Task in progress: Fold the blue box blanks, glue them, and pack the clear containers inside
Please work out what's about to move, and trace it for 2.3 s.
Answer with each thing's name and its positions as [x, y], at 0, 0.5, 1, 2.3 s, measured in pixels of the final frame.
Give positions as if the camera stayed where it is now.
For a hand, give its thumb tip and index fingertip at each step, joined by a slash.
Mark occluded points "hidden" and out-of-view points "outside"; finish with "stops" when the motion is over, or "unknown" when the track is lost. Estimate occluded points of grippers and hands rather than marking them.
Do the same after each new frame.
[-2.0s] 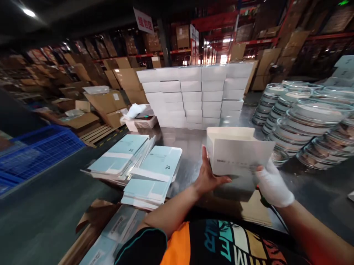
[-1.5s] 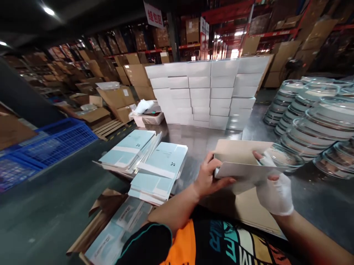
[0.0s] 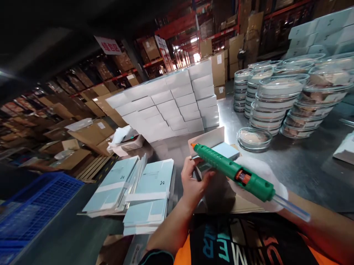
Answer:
green hot glue gun: hidden [255, 151] hidden [252, 161]
clear round container: [254, 138] [254, 138] [254, 138] [264, 143]
left hand: [213, 170]/[205, 162] [201, 165]/[195, 158] [211, 169]/[206, 160] unknown

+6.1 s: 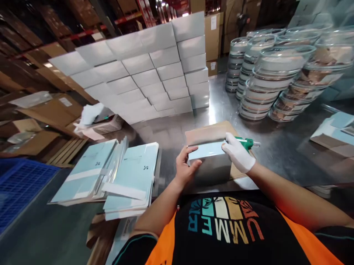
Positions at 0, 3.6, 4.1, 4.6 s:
light blue carton: [209, 158] [145, 127] stops
light blue carton: [133, 175] [206, 153] [202, 175] [217, 169]
left hand: [202, 160]/[197, 149] [190, 156]/[185, 157] [198, 192]/[206, 185] [208, 172]/[194, 152]

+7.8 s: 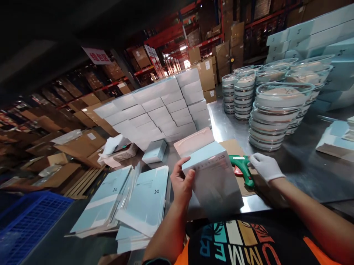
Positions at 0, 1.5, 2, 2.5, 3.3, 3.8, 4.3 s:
light blue carton: [211, 175] [192, 163] [182, 145] [233, 124] [219, 169] [216, 173] [219, 171]
clear round container: [282, 97] [282, 97] [267, 86] [259, 108] [242, 155] [227, 159] [206, 168]
clear round container: [275, 115] [275, 115] [266, 105] [251, 121] [234, 139] stops
left hand: [192, 169]/[189, 159] [172, 160]/[162, 145] [183, 169]/[175, 160] [223, 141]/[230, 141] [211, 189]/[202, 171] [210, 194]/[201, 174] [211, 199]/[203, 178]

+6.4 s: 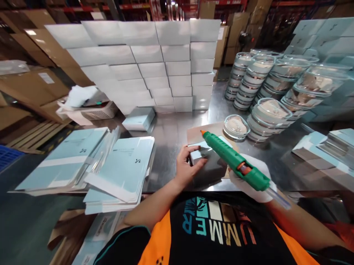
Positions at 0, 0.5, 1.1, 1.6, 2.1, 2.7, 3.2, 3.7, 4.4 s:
light blue carton: [207, 158] [208, 156] [209, 161] [210, 162] [205, 164] [199, 148] [161, 120] [155, 117] [157, 119]
light blue carton: [123, 171] [123, 171] [123, 171] [123, 171] [123, 171] [123, 171] [123, 171] [123, 171] [131, 162]
green hot glue gun: [237, 160] [245, 146] [233, 151] stops
left hand: [207, 159]/[199, 149] [205, 159]/[198, 149] [200, 157]/[196, 149] [201, 164]/[191, 155] [202, 172]/[204, 161] [193, 157]/[182, 142] [160, 122]/[155, 118] [152, 120]/[148, 116] [122, 154]/[108, 155]
right hand: [229, 167]/[231, 166] [231, 156]/[233, 157] [232, 147]/[228, 143] [220, 166]/[220, 152] [221, 168]/[214, 162] [218, 163]/[219, 149] [214, 171]/[210, 161] [213, 166]/[209, 161] [212, 166]/[208, 163]

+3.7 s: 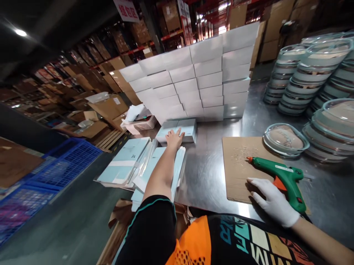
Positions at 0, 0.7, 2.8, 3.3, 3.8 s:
light blue carton: [152, 171] [165, 174] [236, 204] [257, 188] [250, 175]
left hand: [184, 132]/[180, 129] [158, 163]/[148, 162] [212, 200]/[226, 202] [235, 184]/[229, 160] unknown

